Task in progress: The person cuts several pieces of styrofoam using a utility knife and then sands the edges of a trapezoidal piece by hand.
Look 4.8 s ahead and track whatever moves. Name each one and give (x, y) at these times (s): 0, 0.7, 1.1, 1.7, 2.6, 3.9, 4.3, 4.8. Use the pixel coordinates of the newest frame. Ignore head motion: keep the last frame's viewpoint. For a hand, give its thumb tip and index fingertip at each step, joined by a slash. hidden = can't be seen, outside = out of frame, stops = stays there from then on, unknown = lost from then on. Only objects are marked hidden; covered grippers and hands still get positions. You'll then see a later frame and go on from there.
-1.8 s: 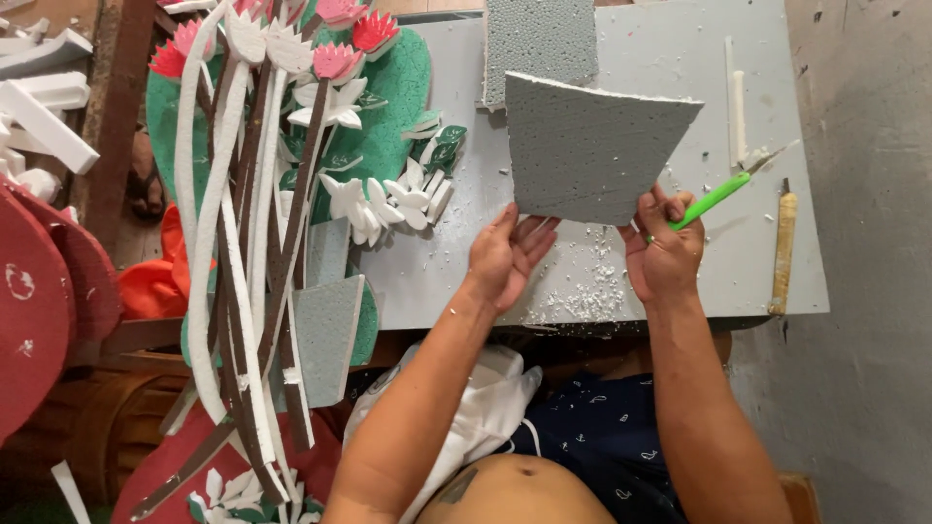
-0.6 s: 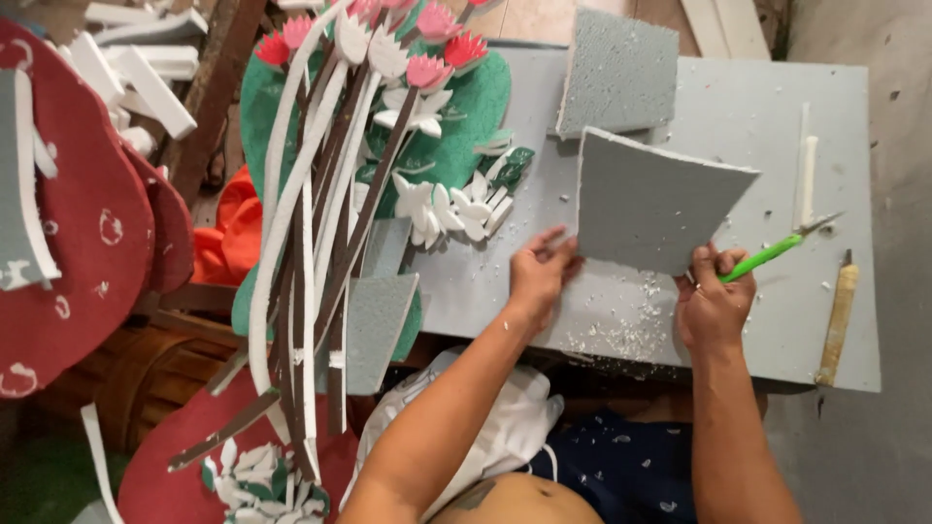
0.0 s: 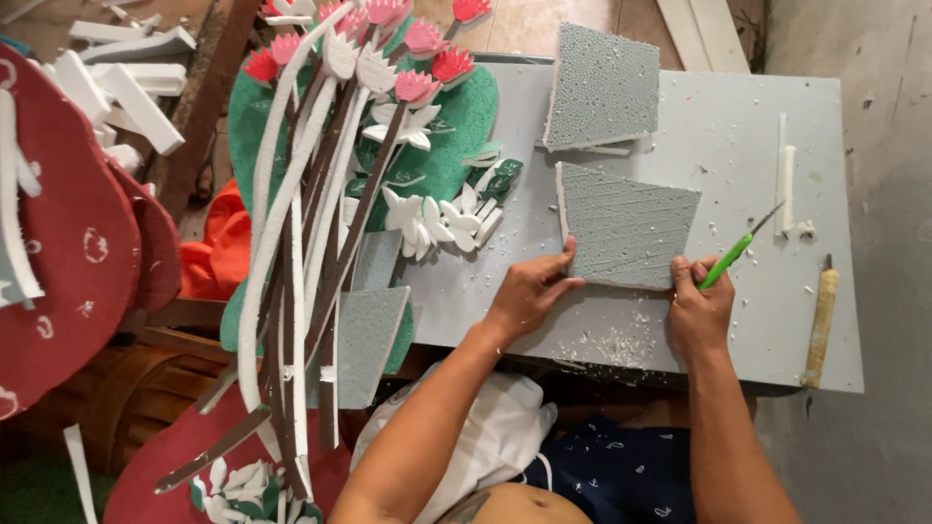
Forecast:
grey trapezoidal styrofoam piece: (623, 229) (675, 225) (779, 223) (632, 233) (632, 233) (570, 184) (566, 184) (635, 244)
green utility knife: (735, 253) (801, 277) (931, 305) (786, 263) (736, 251) (753, 270) stops
left hand: (582, 281)/(579, 249) (562, 220)/(561, 192) (666, 447)/(681, 417) (553, 262)/(550, 259) (547, 265)/(544, 265) (539, 235)/(516, 222) (534, 234)/(515, 212) (572, 270)/(561, 239)
right hand: (679, 258)/(696, 279) (734, 266)/(755, 288) (833, 281)/(858, 314) (715, 260)/(738, 284) (704, 270)/(719, 255) (661, 248)/(674, 220) (615, 390)/(600, 379) (591, 232)/(616, 178)

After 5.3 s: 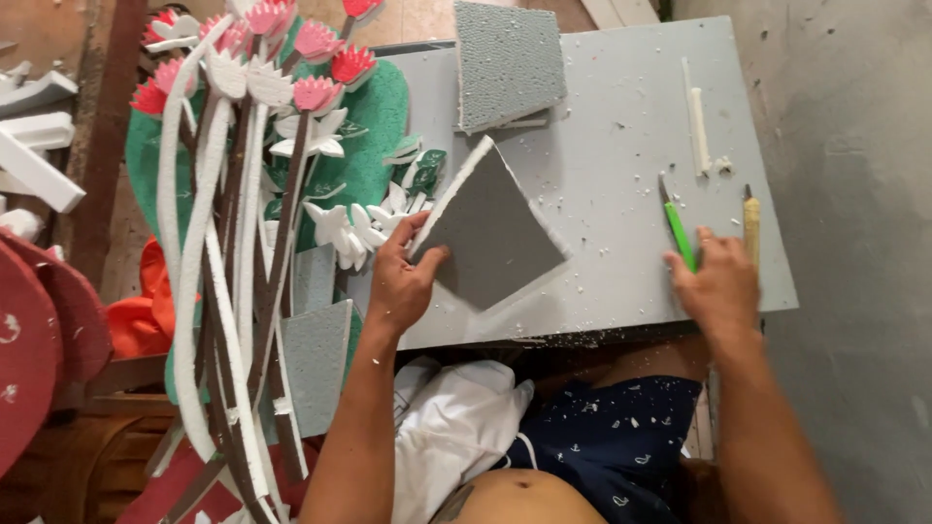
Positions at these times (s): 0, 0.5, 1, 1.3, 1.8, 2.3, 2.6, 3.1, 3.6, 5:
grey trapezoidal styrofoam piece: (486, 227) (498, 209) (515, 166) (524, 153) (524, 154) (527, 154) (529, 156) (530, 155) (531, 155) (563, 221)
green utility knife: (677, 229) (642, 210) (569, 163) (590, 177) (589, 156) (573, 147) (575, 154) (574, 173) (577, 207) hidden
left hand: (445, 245)/(437, 216) (449, 220)/(452, 189) (507, 172)/(497, 122) (523, 144)/(510, 113) (533, 150)/(506, 123) (536, 151)/(508, 124) (537, 152)/(510, 123) (538, 153)/(509, 129) (541, 153)/(510, 129) (515, 195)/(513, 188)
right hand: (670, 256)/(696, 234) (644, 243)/(653, 230) (572, 190)/(564, 163) (594, 206)/(578, 176) (586, 200)/(599, 147) (571, 193)/(584, 140) (572, 198)/(585, 146) (572, 217)/(583, 171) (574, 245)/(586, 204) (605, 159)/(594, 185)

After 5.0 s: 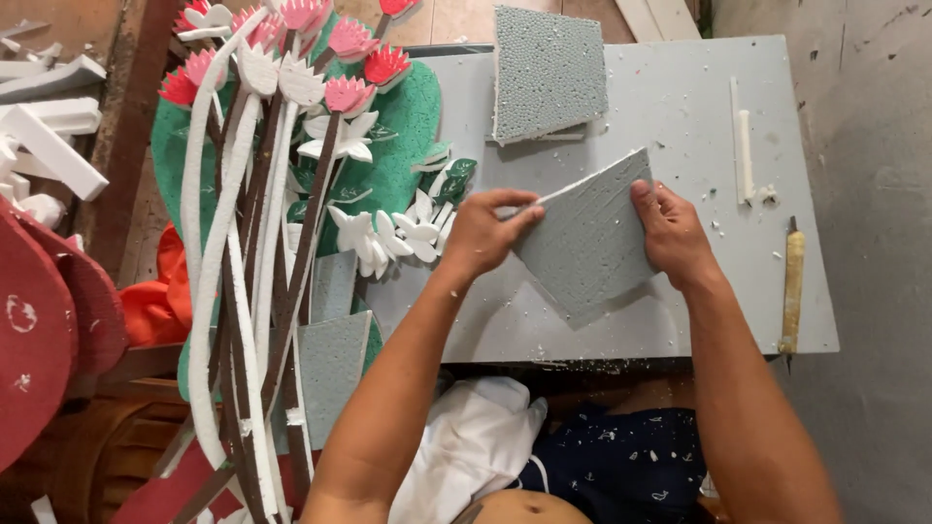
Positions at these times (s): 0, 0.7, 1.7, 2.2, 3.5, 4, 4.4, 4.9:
grey trapezoidal styrofoam piece: (588, 237) (579, 253) (563, 240) (556, 252) (569, 261) (571, 264) (575, 194) (577, 198)
dark folded sandpaper: hidden hidden hidden hidden (458, 149) (471, 137) (649, 142) (614, 152)
left hand: (542, 208)/(540, 201) (536, 226)/(537, 233) (564, 166)/(561, 148) (547, 167)/(548, 160) (530, 211)/(529, 206) (537, 219)/(534, 207) (561, 202)/(539, 155) (573, 214)/(562, 191)
right hand: (637, 178)/(623, 204) (608, 189)/(622, 158) (607, 195)/(603, 193) (594, 199)/(589, 203) (489, 156)/(488, 138) (471, 172)/(478, 102) (628, 186)/(624, 129) (613, 192)/(603, 143)

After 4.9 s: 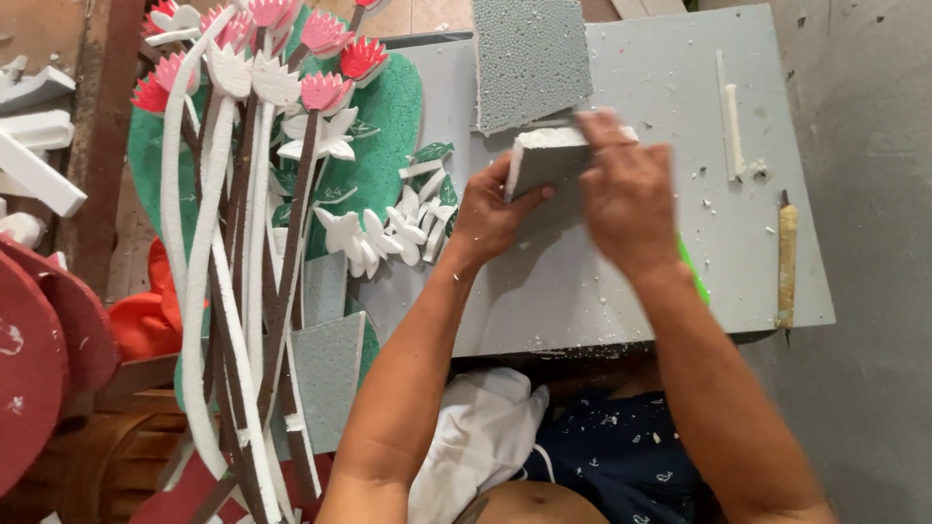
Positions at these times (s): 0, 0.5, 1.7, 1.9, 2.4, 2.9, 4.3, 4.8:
grey trapezoidal styrofoam piece: (561, 175) (573, 180) (562, 184) (562, 182) (572, 186) (572, 185) (567, 234) (569, 249)
dark folded sandpaper: (594, 125) (657, 140) (595, 135) (547, 141) (623, 144) (614, 163) (665, 191) (636, 241)
left hand: (557, 191)/(545, 169) (560, 193)/(551, 167) (559, 196)/(553, 173) (555, 200)/(549, 175) (561, 204)/(555, 176) (566, 198)/(555, 172) (552, 254)/(542, 226) (563, 268)/(555, 232)
right hand: (596, 166)/(583, 117) (663, 166)/(650, 131) (594, 160)/(576, 127) (570, 174)/(550, 138) (636, 166)/(618, 139) (617, 174)/(610, 149) (670, 214)/(684, 213) (620, 246)/(625, 246)

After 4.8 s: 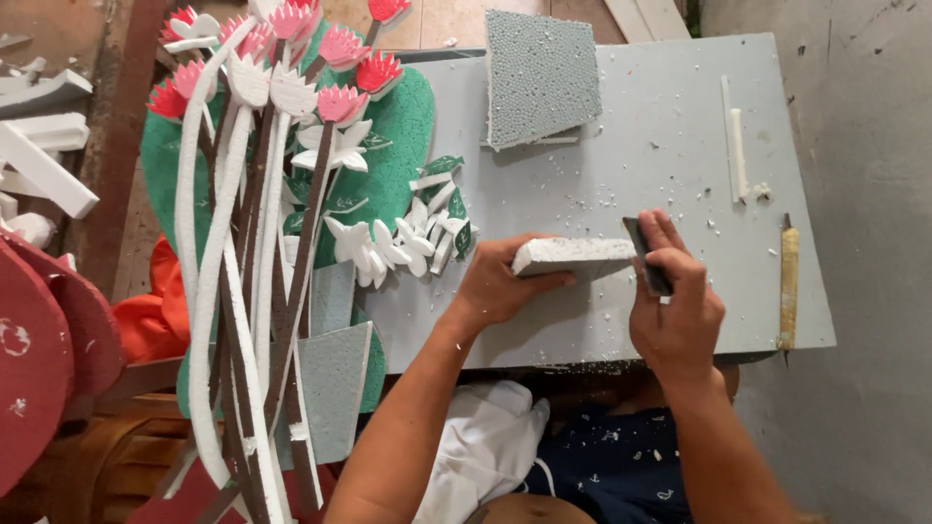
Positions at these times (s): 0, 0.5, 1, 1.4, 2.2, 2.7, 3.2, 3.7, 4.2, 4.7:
grey trapezoidal styrofoam piece: (578, 261) (584, 259) (589, 258) (588, 255) (592, 246) (576, 245) (569, 257) stops
dark folded sandpaper: (647, 255) (550, 255) (577, 241) (595, 239) (665, 204) (567, 226) (553, 246) (549, 251) (608, 242) (607, 238)
left hand: (572, 280)/(564, 244) (550, 275)/(547, 265) (566, 272)/(560, 256) (568, 272)/(561, 254) (584, 264)/(569, 243) (580, 262)/(566, 220) (545, 277)/(541, 253) (545, 280)/(542, 260) (554, 279)/(547, 252) (558, 281)/(549, 252)
right hand: (630, 259)/(636, 259) (567, 284)/(543, 240) (595, 275)/(569, 234) (603, 272)/(583, 233) (686, 228)/(686, 192) (580, 228)/(563, 192) (557, 280)/(531, 244) (554, 289)/(520, 257) (592, 277)/(566, 241) (584, 277)/(561, 240)

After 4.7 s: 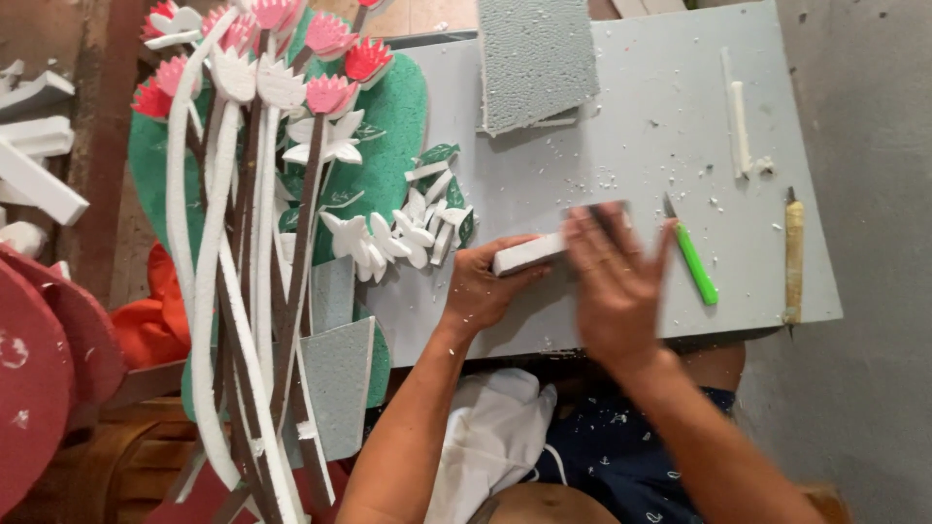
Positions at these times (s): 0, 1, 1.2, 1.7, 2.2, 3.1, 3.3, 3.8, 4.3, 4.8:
grey trapezoidal styrofoam piece: (559, 250) (564, 246) (568, 245) (570, 253) (590, 212) (571, 215) (589, 207) (570, 217) (576, 215) (589, 207)
dark folded sandpaper: (600, 224) (536, 244) (687, 188) (610, 192) (521, 233) (605, 188) (516, 235) (587, 182) (601, 176) (535, 224)
left hand: (552, 271)/(541, 241) (538, 272)/(530, 248) (551, 267)/(533, 237) (567, 278)/(550, 231) (546, 250)/(542, 237) (554, 245)/(546, 224) (555, 239)/(549, 238) (545, 249)/(540, 231) (551, 247)/(544, 217) (546, 243)/(544, 239)
right hand: (577, 266)/(552, 229) (551, 281)/(517, 253) (692, 217)/(687, 174) (631, 201)/(617, 169) (540, 272)/(504, 238) (602, 237)/(568, 198) (548, 269)/(508, 237) (590, 228)/(564, 191) (584, 239)/(559, 198) (555, 258)/(521, 225)

